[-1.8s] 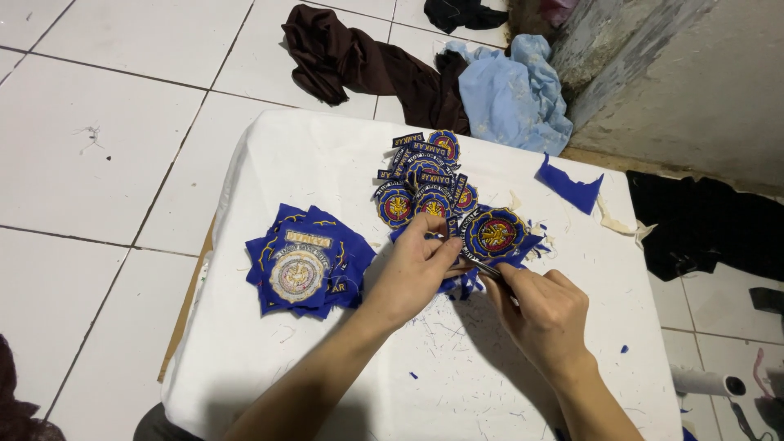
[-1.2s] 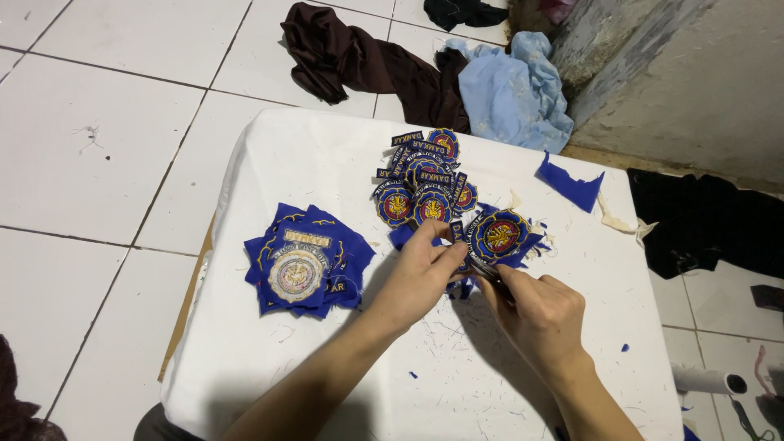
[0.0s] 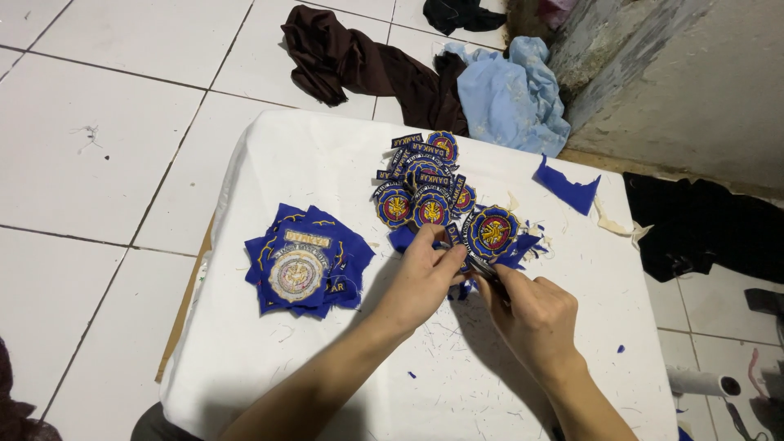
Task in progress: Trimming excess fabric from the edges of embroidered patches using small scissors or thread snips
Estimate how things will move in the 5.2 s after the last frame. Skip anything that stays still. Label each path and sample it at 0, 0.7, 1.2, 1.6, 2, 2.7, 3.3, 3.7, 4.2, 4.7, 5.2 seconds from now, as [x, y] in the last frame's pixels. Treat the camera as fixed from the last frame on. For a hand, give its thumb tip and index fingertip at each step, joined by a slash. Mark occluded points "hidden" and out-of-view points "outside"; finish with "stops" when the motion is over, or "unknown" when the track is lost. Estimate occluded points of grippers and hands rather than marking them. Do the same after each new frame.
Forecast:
thread snips with yellow handle: [489, 274] [488, 274] [487, 274] [488, 274] [491, 289] [494, 288] [492, 283] [578, 261] [534, 269] [510, 271] [505, 276]
round DAMKAR embroidered patch: [488, 233] [489, 233] [488, 234] [492, 236] [480, 227] [503, 235] [495, 221] [491, 259] [477, 257] [463, 248] [459, 244]
left hand: [463, 246]/[461, 236] [464, 248]/[462, 239] [464, 249]/[464, 235] [466, 248]/[467, 235] [467, 245]/[462, 246] [474, 251]/[470, 240] [464, 241]/[462, 228] [456, 245]/[455, 235] [487, 259]/[485, 246] [468, 245]/[469, 237] [459, 245]/[461, 233]
right hand: [480, 278]/[496, 271] [479, 279]/[495, 270] [479, 278]/[493, 271] [479, 279]/[494, 268] [474, 298]/[484, 304] [477, 292]/[491, 314] [480, 290]/[493, 318] [559, 255]/[539, 247] [499, 268]/[505, 258] [497, 277]/[510, 261] [493, 285]/[503, 272]

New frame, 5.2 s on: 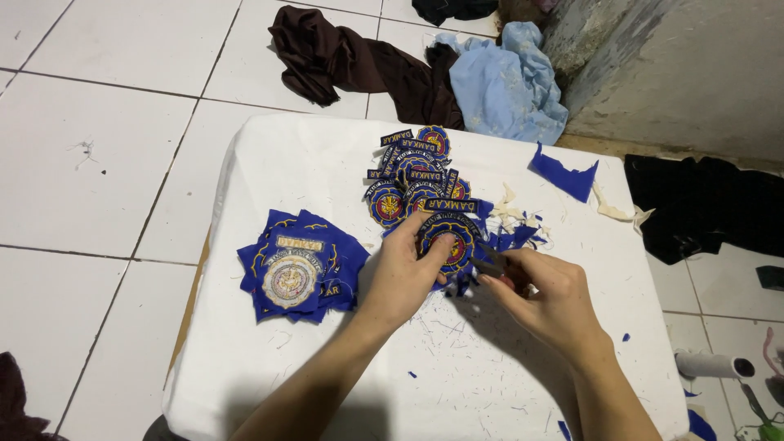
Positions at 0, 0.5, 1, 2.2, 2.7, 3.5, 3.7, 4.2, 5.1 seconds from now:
thread snips with yellow handle: [499, 267] [493, 265] [536, 245] [520, 236] [519, 235] [522, 231] [536, 242] [535, 243] [544, 260]
round DAMKAR embroidered patch: [450, 238] [453, 242] [461, 252] [424, 178] stops
DAMKAR patch on blue fabric: [290, 273] [290, 273] [290, 273] [311, 268] [313, 265] [350, 237] [469, 247] [486, 248] [467, 230]
left hand: [449, 238]/[451, 226] [456, 241]/[460, 233] [463, 253]/[462, 238] [337, 279]/[316, 255] [303, 281]/[301, 243] [333, 255]/[327, 241] [449, 240]/[448, 223] [482, 234]/[482, 230] [483, 236]/[476, 246]
right hand: [487, 277]/[496, 264] [482, 280]/[492, 264] [512, 244]/[517, 236] [503, 238]/[513, 233] [503, 240]/[512, 237] [508, 235]/[509, 229] [508, 246]/[496, 233] [483, 244]/[485, 235] [498, 255]/[510, 232]

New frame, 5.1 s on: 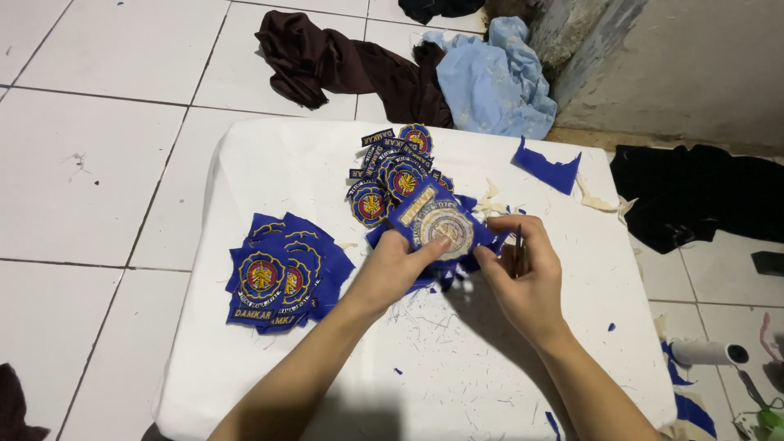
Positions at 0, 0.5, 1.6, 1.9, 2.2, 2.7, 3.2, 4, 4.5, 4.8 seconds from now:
thread snips with yellow handle: [519, 251] [495, 253] hidden hidden hidden hidden hidden hidden hidden hidden
DAMKAR patch on blue fabric: [439, 225] [418, 221] [422, 224] [422, 225] [424, 227] [428, 229] stops
left hand: [457, 231]/[453, 240] [440, 230]/[429, 206] [452, 234]/[448, 216] [449, 234]/[449, 223] [451, 236]/[454, 234] [456, 241]/[456, 230] [458, 242]/[457, 222] [458, 243]/[454, 214] [458, 240]/[460, 231] [461, 246]/[459, 231]
right hand: [475, 248]/[485, 225] [470, 251]/[466, 239] [460, 261]/[460, 280] [461, 263]/[462, 282] [461, 260]/[462, 279] [463, 260]/[462, 277] [465, 260]/[461, 278] [468, 260]/[464, 279] [467, 262]/[466, 283] [466, 266]/[464, 283]

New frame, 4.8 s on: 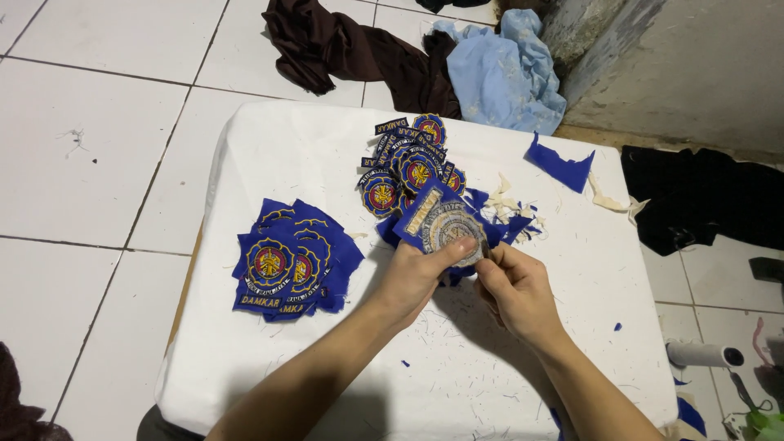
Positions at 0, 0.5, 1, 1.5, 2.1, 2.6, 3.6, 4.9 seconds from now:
left hand: [481, 241]/[477, 225] [481, 244]/[477, 218] [476, 250]/[471, 220] [476, 248]/[467, 217] [470, 254]/[462, 225] [474, 245]/[465, 222] [482, 249]/[476, 221] [456, 257]/[456, 248]
right hand: [482, 261]/[479, 279] [485, 259]/[479, 278] [481, 260]/[478, 280] [479, 263]/[481, 284] [476, 266]/[477, 285] [475, 266]/[474, 284] [481, 255]/[475, 274] [475, 270]/[484, 295]

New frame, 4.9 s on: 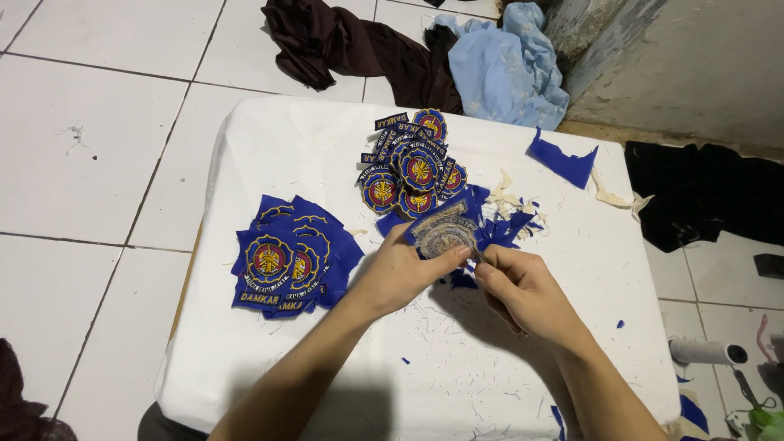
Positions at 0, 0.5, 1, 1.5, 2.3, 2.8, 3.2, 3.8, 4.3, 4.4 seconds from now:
thread snips with yellow handle: [503, 311] [505, 315] [496, 313] [491, 315] [494, 312] [492, 314] [490, 314] [489, 322] [507, 294] [508, 293]
DAMKAR patch on blue fabric: [445, 232] [445, 234] [447, 232] [448, 231] [448, 237] [451, 235] [451, 236] [415, 206] [444, 245] [445, 245]
left hand: [456, 255]/[456, 245] [456, 258]/[455, 242] [465, 250]/[462, 228] [475, 246]/[470, 221] [466, 257]/[465, 230] [474, 247]/[471, 227] [478, 250]/[473, 231] [438, 205]/[435, 203] [469, 247]/[464, 234] [468, 258]/[463, 247]
right hand: [476, 267]/[484, 293] [479, 264]/[490, 296] [476, 262]/[480, 292] [479, 258]/[480, 292] [477, 265]/[482, 296] [478, 259]/[477, 287] [478, 260]/[480, 290] [471, 268]/[480, 300] [491, 255]/[487, 291] [491, 257]/[493, 297]

